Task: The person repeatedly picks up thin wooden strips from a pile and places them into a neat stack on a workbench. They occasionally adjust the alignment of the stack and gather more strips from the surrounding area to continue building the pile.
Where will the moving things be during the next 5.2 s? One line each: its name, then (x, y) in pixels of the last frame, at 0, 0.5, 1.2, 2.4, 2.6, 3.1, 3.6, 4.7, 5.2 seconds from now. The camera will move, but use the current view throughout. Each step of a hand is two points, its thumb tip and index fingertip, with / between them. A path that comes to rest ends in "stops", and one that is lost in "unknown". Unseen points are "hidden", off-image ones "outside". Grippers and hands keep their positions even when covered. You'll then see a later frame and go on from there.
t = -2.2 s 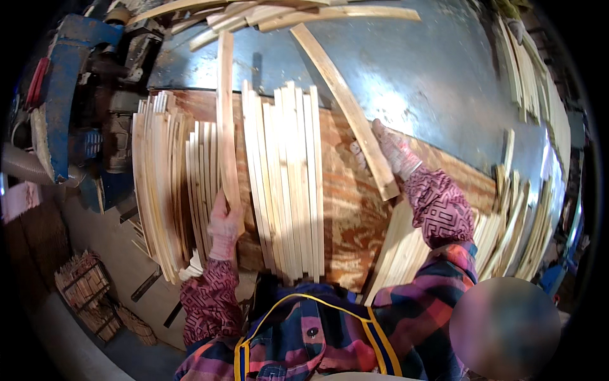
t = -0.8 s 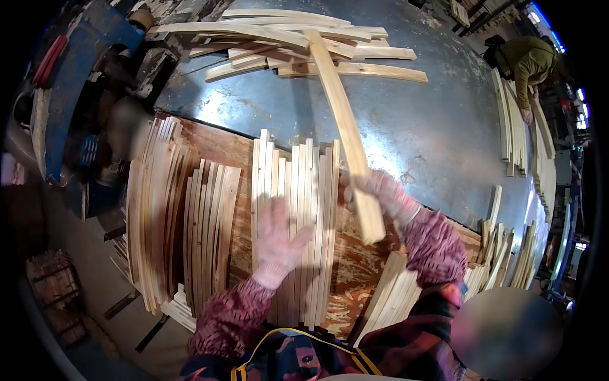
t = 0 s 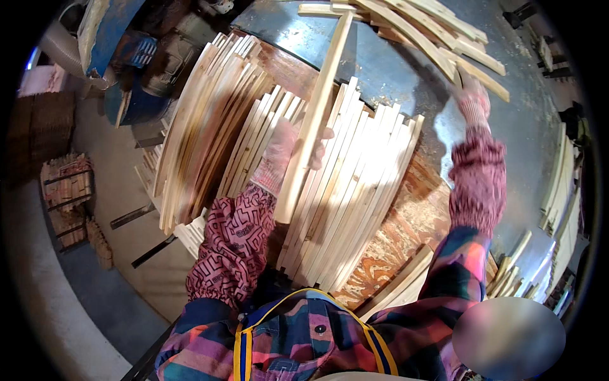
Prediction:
bundle of pale wooden strips: (347, 190) (347, 190) (347, 190) (347, 190) (347, 190) (347, 190) (347, 190) (448, 257) (343, 248)
tan curved wooden strip: (316, 110) (234, 124) (213, 129) hidden hidden hidden hidden hidden hidden
pale wooden strip: (417, 36) (420, 182) (411, 229) (397, 62) (407, 135) (400, 191) (377, 218) hidden hidden
pale wooden strip: hidden hidden hidden (385, 60) (395, 120) (343, 167) (292, 190) hidden hidden
left hand: (306, 115)/(327, 121) (224, 185)/(223, 167) (200, 176)/(183, 143) (334, 196)/(324, 160) (408, 176)/(391, 157) (321, 163)/(351, 191) (281, 234)/(273, 205) (401, 242)/(427, 203) (297, 236)/(303, 216)
right hand: (452, 85)/(459, 66) (416, 237)/(406, 235) (392, 268)/(386, 261) (431, 120)/(426, 116) (417, 204)/(411, 195) (360, 263)/(372, 255) (406, 194)/(417, 182) (475, 277)/(489, 262) (357, 287)/(370, 274)

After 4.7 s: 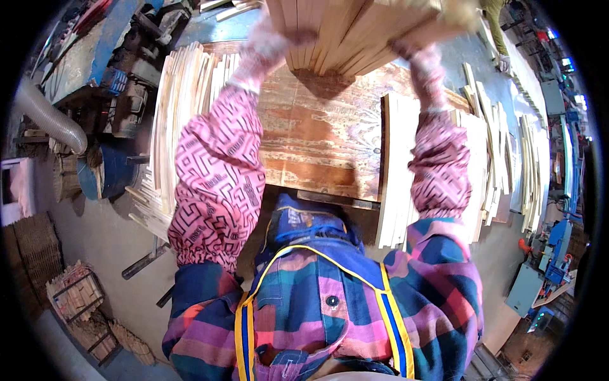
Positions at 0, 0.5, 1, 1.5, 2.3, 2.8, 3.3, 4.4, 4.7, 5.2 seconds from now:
bundle of pale wooden strips: (352, 33) (321, 149) (316, 165) (314, 169) (384, 164) (388, 166) (407, 174) (420, 146) stops
pale wooden strip: hidden hidden hidden hidden hidden hidden hidden (293, 10) (274, 18) (245, 72)
left hand: (306, 35)/(306, 17) (279, 168)/(275, 149) (267, 150)/(255, 136) (290, 182)/(285, 160) (364, 181)/(351, 156) (376, 183)/(356, 151) (391, 196)/(371, 159) (288, 157)/(278, 145) (291, 88)/(286, 84) (271, 140)/(262, 133)
right hand: (394, 39)/(394, 29) (360, 182)/(360, 159) (374, 165)/(377, 155) (335, 195)/(349, 173) (422, 187)/(436, 178) (421, 170)/(424, 177) (468, 185)/(473, 185) (342, 57)/(350, 41) (310, 44)/(312, 41) (275, 34)/(280, 26)

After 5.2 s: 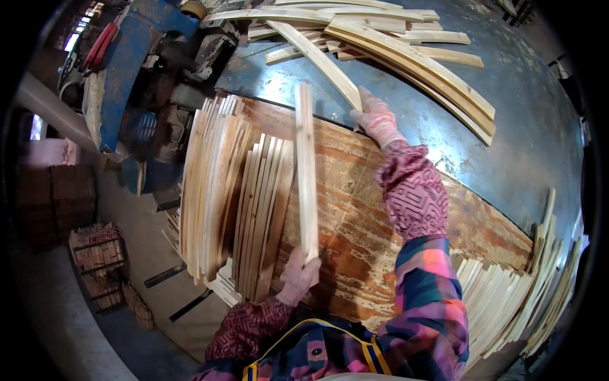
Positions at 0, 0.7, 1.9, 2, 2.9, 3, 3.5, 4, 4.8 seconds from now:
pale wooden strip: (305, 171) (324, 186) (300, 199) (296, 201) (280, 218) stops
pale wooden strip: (321, 62) (331, 190) (305, 204) (300, 206) (285, 227) stops
pale wooden strip: hidden hidden (402, 140) (397, 163) (391, 283) (370, 278) (322, 205) (312, 241) (312, 241)
pale wooden strip: hidden hidden hidden hidden (359, 166) (359, 166) (354, 119) (362, 218) (319, 248)
tan wooden strip: hidden hidden hidden hidden (372, 215) (372, 215) (372, 215) (372, 215) (371, 234)
left hand: (317, 260)/(311, 244) (334, 243)/(312, 221) (305, 260)/(292, 239) (295, 260)/(281, 238) (351, 299)/(352, 274) (363, 306)/(369, 283) (327, 262)/(313, 237) (356, 261)/(344, 239) (359, 252)/(366, 244)
right hand: (353, 114)/(361, 99) (348, 250)/(348, 246) (432, 174)/(442, 162) (404, 189)/(417, 179) (384, 302)/(401, 279) (385, 283)/(393, 262) (370, 170)/(386, 147) (379, 267)/(382, 263) (369, 280)/(365, 277)

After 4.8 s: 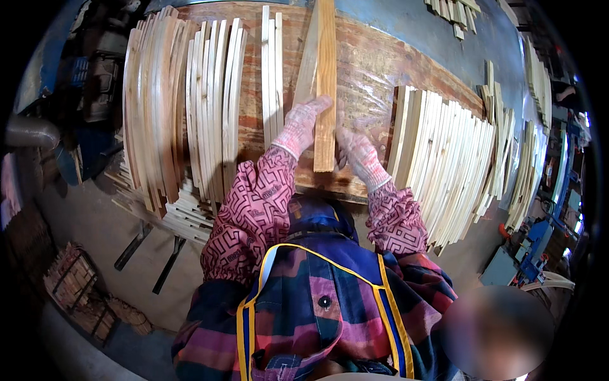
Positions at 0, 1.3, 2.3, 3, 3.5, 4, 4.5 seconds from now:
tan wooden strip: (325, 86) (159, 111) hidden hidden hidden hidden hidden
pale wooden strip: (306, 71) (323, 109) (266, 106) (266, 106) (266, 106) hidden hidden
small stack of curved wooden strips: (212, 110) (212, 110) (212, 110) (212, 110) (212, 110) (222, 103) (229, 109)
left hand: (320, 100)/(323, 97) (174, 141)/(147, 125) (151, 153)/(131, 139) (141, 144)/(140, 138) (137, 134)/(131, 129) (213, 125)/(195, 114) (176, 125)/(139, 114)
right hand: (338, 131)/(332, 136) (335, 109)/(317, 105) (302, 108)/(308, 105) (305, 108)/(310, 101) (302, 109)/(306, 104) (237, 130)/(254, 107) (242, 133)/(257, 117)

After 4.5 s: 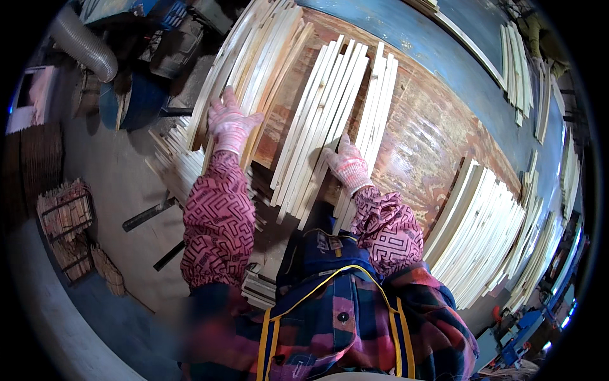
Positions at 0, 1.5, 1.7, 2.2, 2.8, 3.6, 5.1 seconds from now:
small stack of curved wooden strips: (319, 124) (313, 107) (312, 107) (312, 122) stops
bunch of long curved wooden strips: (219, 76) (222, 63) stops
pale knotty wooden strip: hidden hidden outside (458, 171) (396, 156) (396, 144) (396, 144)
pale curved wooden strip: hidden hidden hidden (435, 38) (427, 150) (311, 61) (274, 84)
pale wooden strip: hidden hidden hidden (448, 51) (434, 156) (387, 131) (378, 120)
left hand: (262, 116)/(227, 87) (316, 175)/(292, 134) (314, 175)/(285, 136) (445, 218)/(443, 193) (387, 180)/(377, 158) (286, 139)/(280, 130) (423, 186)/(420, 174)
right hand: (328, 151)/(343, 142) (425, 13)/outside (447, 30)/(446, 18) (462, 101)/(454, 103) (428, 216)/(413, 209) (367, 204)/(387, 184) (437, 202)/(423, 198)

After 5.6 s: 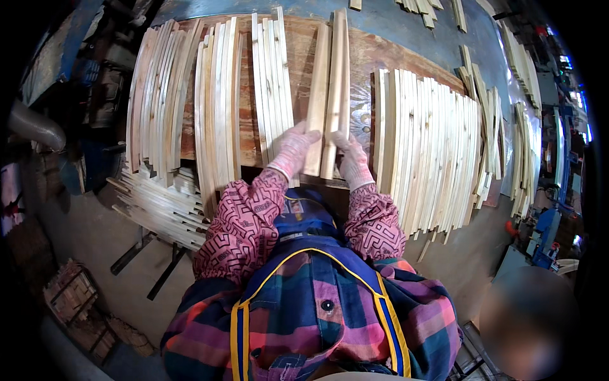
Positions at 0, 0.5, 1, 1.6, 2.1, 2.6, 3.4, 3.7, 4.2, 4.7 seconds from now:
pair of pinkish wooden strips: (318, 100) (320, 83) (300, 87) stops
bunch of pale wooden strips: hidden hidden outside outside outside outside (333, 90) (324, 88) (318, 93) (318, 93)
tan wooden strip: hidden hidden hidden hidden hidden outside (352, 87) (356, 99) outside outside
left hand: (322, 127)/(315, 122) (323, 144)/(306, 119) (315, 125)/(295, 101) (312, 136)/(294, 116) (307, 127)/(298, 132) (316, 115)/(297, 94) (347, 142)/(333, 121) (340, 146)/(330, 132) (282, 112)/(254, 98) (292, 111)/(262, 103)
right hand: (340, 133)/(336, 131) (344, 144)/(342, 140) (338, 50)/(344, 48) outside outside (348, 6)/(348, 5) (352, 134)/(353, 124) (350, 143)/(349, 137) (344, 38)/(348, 35) outside

